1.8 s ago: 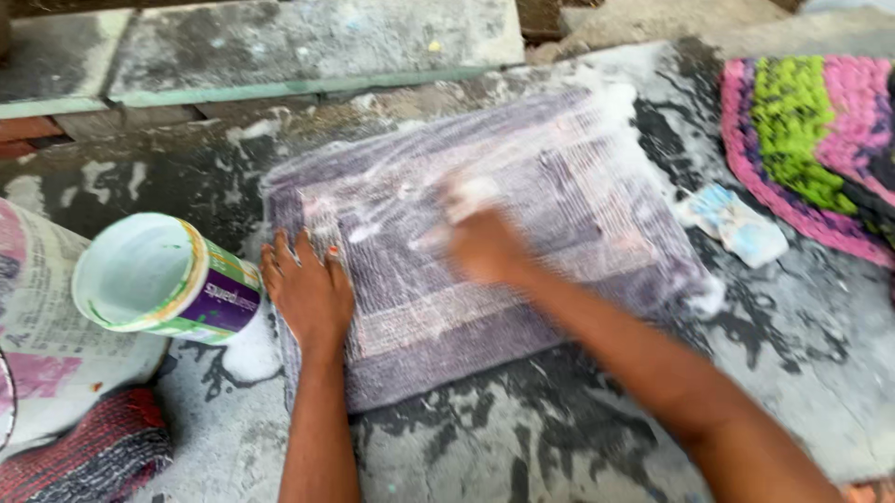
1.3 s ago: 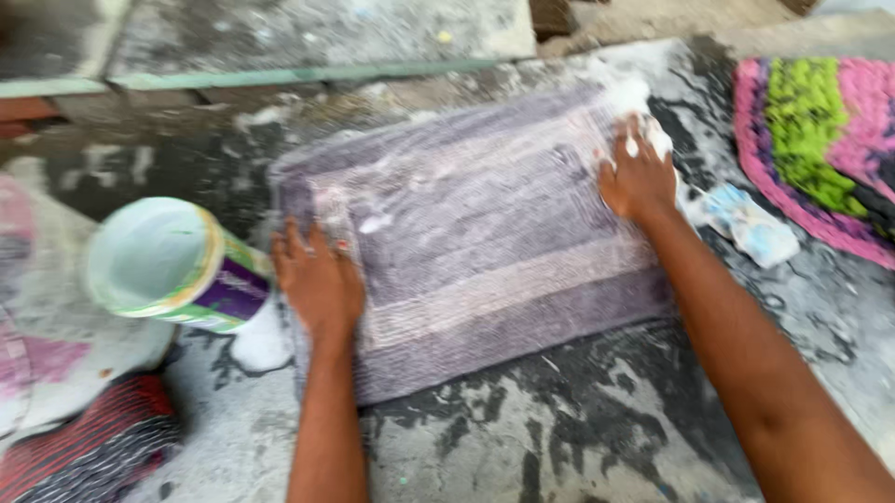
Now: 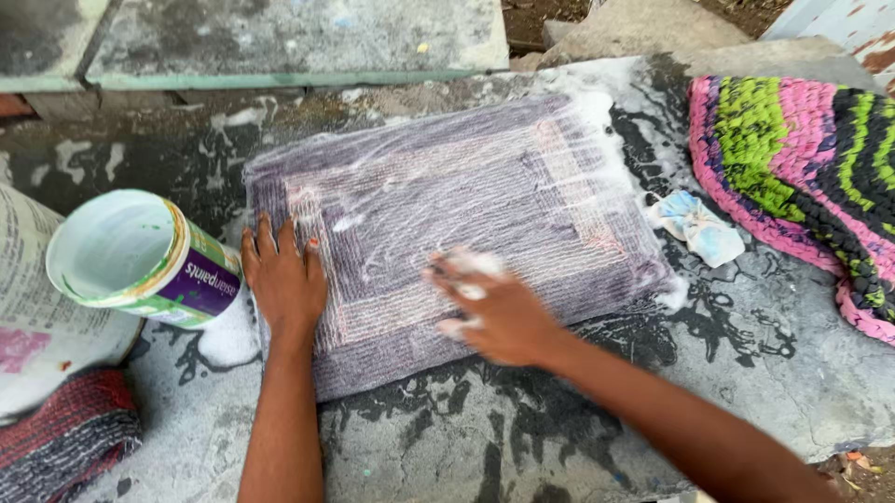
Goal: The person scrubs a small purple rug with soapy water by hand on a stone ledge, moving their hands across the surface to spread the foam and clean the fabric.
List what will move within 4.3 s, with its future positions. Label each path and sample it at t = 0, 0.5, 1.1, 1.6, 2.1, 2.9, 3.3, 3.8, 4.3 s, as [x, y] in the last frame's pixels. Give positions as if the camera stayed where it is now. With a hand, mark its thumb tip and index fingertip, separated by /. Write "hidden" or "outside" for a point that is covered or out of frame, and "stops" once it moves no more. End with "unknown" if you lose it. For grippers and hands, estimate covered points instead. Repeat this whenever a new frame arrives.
left hand: [311, 245]/[288, 220] [311, 246]/[290, 220] [320, 240]/[291, 217] [488, 252]/[464, 216] [527, 229]/[504, 205] stops
right hand: [448, 330]/[433, 274] [584, 267]/[611, 206] [473, 299]/[485, 237] [493, 308]/[495, 251] [540, 279]/[526, 233] [533, 267]/[525, 220] [542, 247]/[543, 214] [540, 247]/[533, 216] [554, 237]/[562, 190]

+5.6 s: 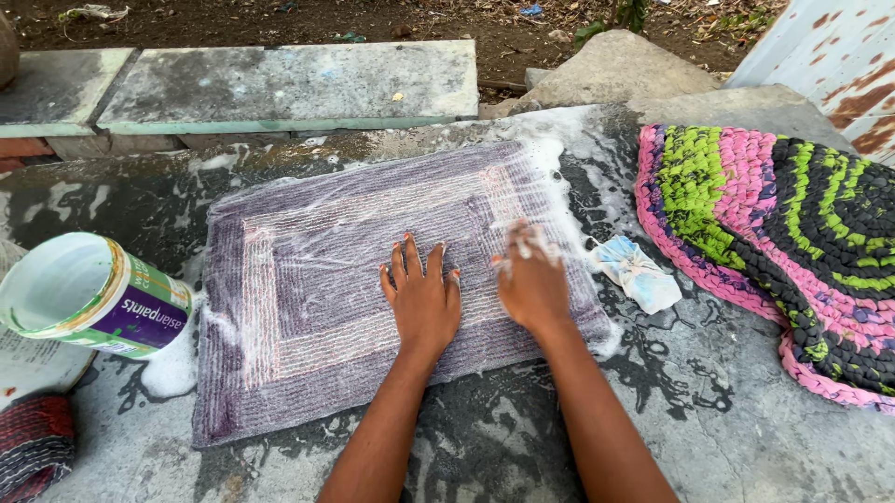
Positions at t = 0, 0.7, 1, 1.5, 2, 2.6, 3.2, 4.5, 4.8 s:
right hand: [502, 267]/[517, 226] [511, 259]/[524, 228] [459, 278]/[454, 263] [512, 255]/[523, 237] [487, 276]/[475, 238] [469, 289]/[454, 251] [464, 292]/[464, 246] [514, 267]/[531, 225] [509, 266]/[532, 224]

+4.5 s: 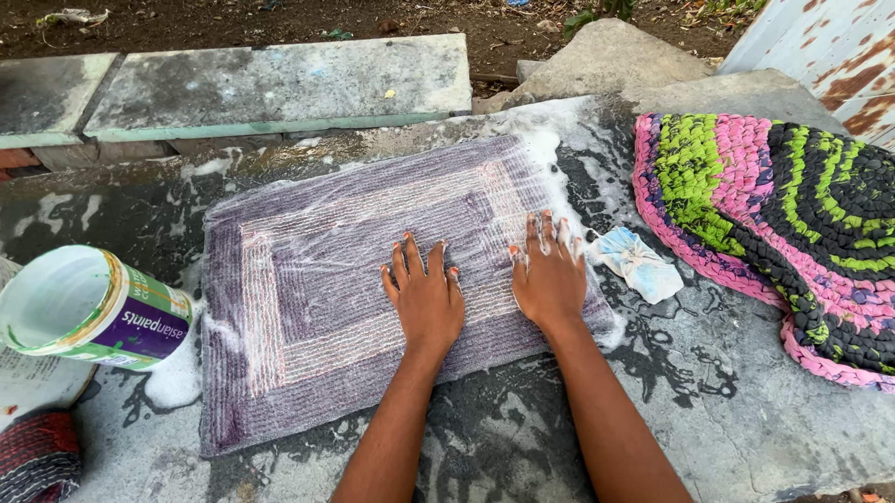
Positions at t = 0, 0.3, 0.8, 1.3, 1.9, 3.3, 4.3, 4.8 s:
right hand: [519, 262]/[534, 220] [514, 262]/[535, 219] [512, 260]/[535, 218] [507, 264]/[531, 219] [473, 278]/[480, 241] [496, 277]/[507, 229] [510, 280]/[518, 232] [506, 227]/[517, 178]

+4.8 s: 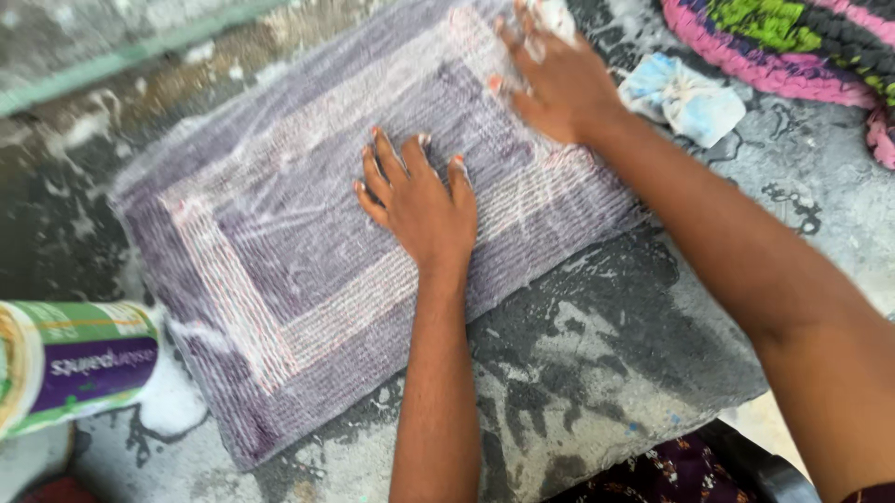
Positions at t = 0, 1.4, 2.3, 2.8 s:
left hand: [456, 163]/[419, 139] [444, 164]/[415, 147] [426, 150]/[404, 132] [429, 160]/[411, 143]
right hand: [509, 93]/[505, 18] [453, 127]/[449, 60] [445, 147]/[438, 80] [437, 95]/[420, 47]

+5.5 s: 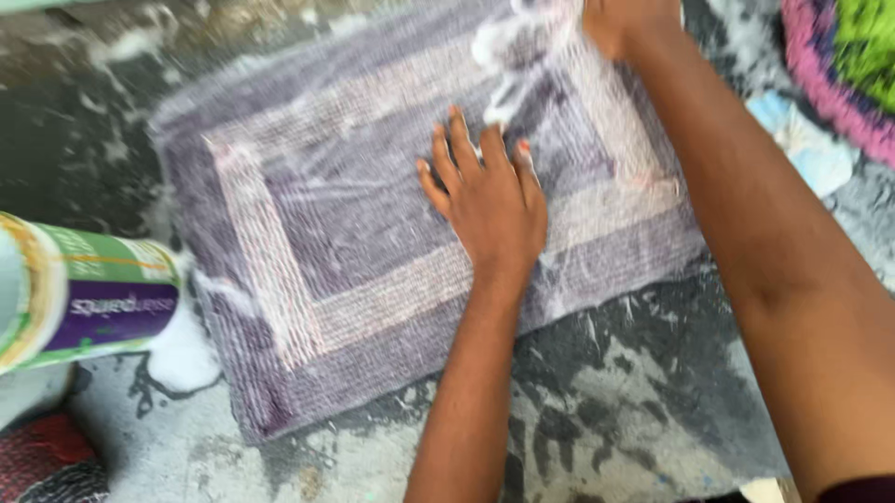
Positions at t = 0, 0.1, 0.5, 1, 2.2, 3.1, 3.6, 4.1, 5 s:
small Asian Paints tub: [77, 293] [77, 293] [77, 293] [77, 293] [77, 293] [77, 293] [77, 293] [29, 293] [382, 365]
left hand: [519, 147]/[496, 125] [521, 146]/[497, 122] [524, 151]/[500, 126] [541, 146]/[502, 115] [552, 238]/[500, 188] [488, 215]/[428, 171] [460, 206]/[394, 164] [84, 365]/[23, 360] [391, 364]/[437, 317]

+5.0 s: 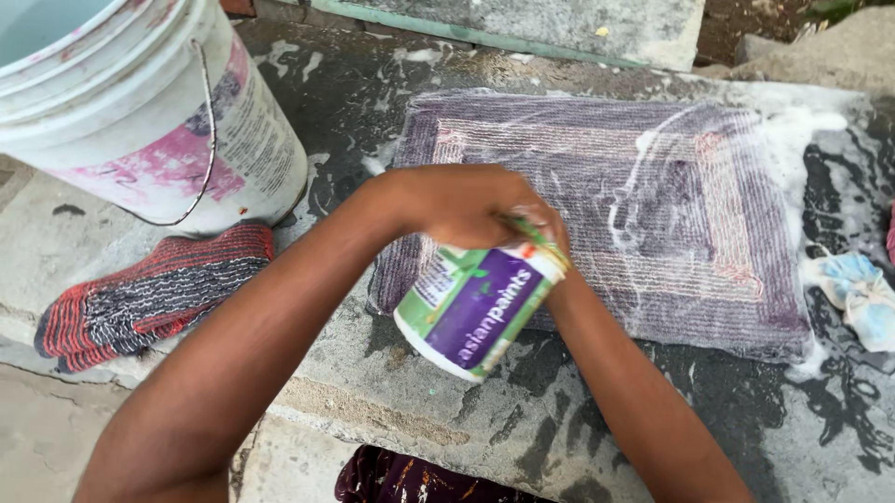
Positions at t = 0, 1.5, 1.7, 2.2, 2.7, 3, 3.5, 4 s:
small Asian Paints tub: [480, 296] [301, 175] stops
left hand: [518, 253]/[551, 248] [428, 214]/[428, 180] [448, 207]/[434, 175] [449, 207]/[430, 172] [452, 205]/[430, 172] [454, 206]/[430, 171] [451, 203]/[428, 168] [401, 172]/[388, 151]
right hand: [519, 198]/[504, 200] [460, 250]/[461, 220] [611, 199]/[614, 195] [455, 179]/[455, 169] [579, 123]/[621, 98] [447, 148]/[455, 115] [496, 151]/[515, 135] [423, 165]/[424, 123]

